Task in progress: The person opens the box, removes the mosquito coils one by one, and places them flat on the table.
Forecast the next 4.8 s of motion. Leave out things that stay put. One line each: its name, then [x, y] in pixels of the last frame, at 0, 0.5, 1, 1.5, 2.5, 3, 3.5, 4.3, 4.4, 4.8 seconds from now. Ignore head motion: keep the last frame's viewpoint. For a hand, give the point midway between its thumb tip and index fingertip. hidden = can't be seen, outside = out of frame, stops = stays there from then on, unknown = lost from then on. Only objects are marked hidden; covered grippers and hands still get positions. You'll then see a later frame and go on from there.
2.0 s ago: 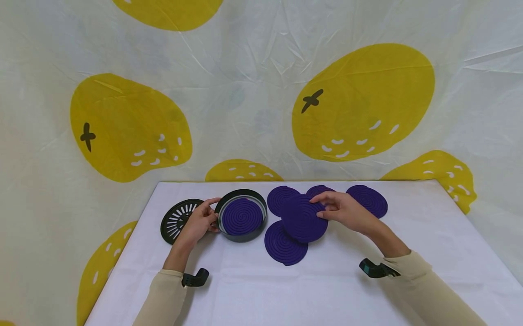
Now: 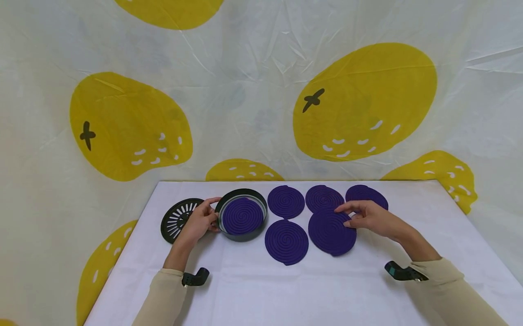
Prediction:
purple mosquito coil: [332, 231] [336, 238] stops
right hand: [347, 220] [350, 224] [350, 226] [349, 228] [352, 226] [347, 216] [337, 211] [315, 207] [311, 206] [299, 207]

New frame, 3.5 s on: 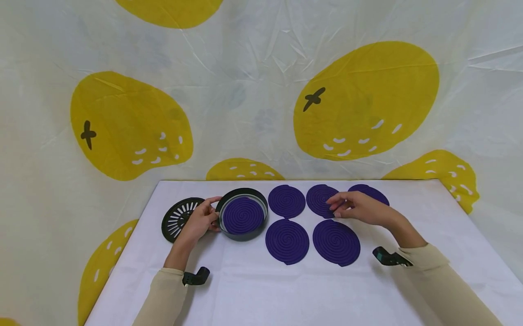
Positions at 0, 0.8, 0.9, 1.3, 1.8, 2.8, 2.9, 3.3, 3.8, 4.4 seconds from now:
right hand: [338, 211] [315, 206] [312, 206] [299, 206] [287, 208] [270, 204] [268, 205] [260, 205] [252, 206] [249, 207]

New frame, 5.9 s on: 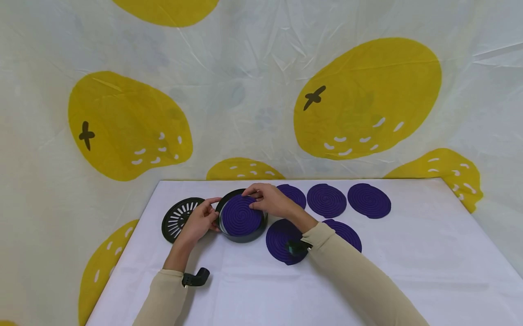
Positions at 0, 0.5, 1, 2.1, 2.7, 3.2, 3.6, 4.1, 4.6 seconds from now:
purple mosquito coil: [243, 216] [242, 214] [243, 213] [250, 209] [261, 206] [267, 208] [274, 208] [283, 209] [297, 211]
right hand: [251, 203] [252, 206] [254, 204] [261, 196] [273, 196] [280, 198] [287, 198] [298, 198] [312, 201]

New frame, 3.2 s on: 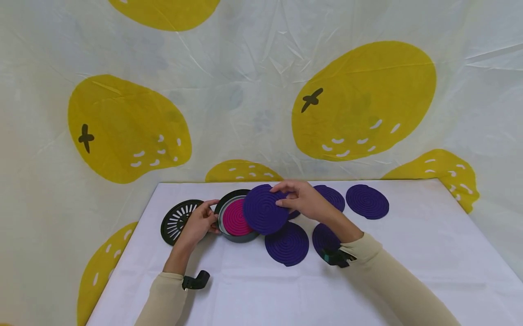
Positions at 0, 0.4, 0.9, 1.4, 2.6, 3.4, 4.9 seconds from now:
purple mosquito coil: [266, 209] [272, 209] [281, 210] [295, 212] [325, 217] [343, 224] [370, 227]
right hand: [279, 199] [286, 199] [297, 200] [310, 202] [340, 207] [358, 211] [387, 213]

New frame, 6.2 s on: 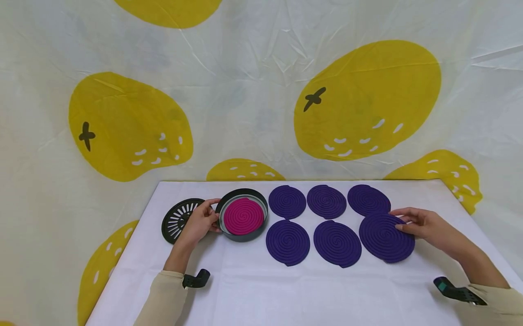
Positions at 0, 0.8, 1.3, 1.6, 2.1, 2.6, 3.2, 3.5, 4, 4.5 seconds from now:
right hand: [402, 221] [402, 230] [402, 230] [403, 230] [401, 216] [392, 204] [379, 197] [370, 195] [350, 191] [327, 189]

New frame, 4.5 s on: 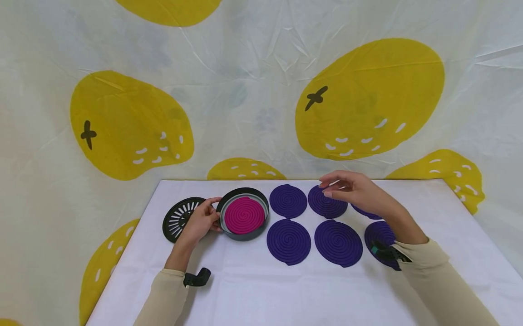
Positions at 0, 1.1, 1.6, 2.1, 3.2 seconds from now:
right hand: [328, 189] [278, 197] [262, 201] [253, 205] [250, 207]

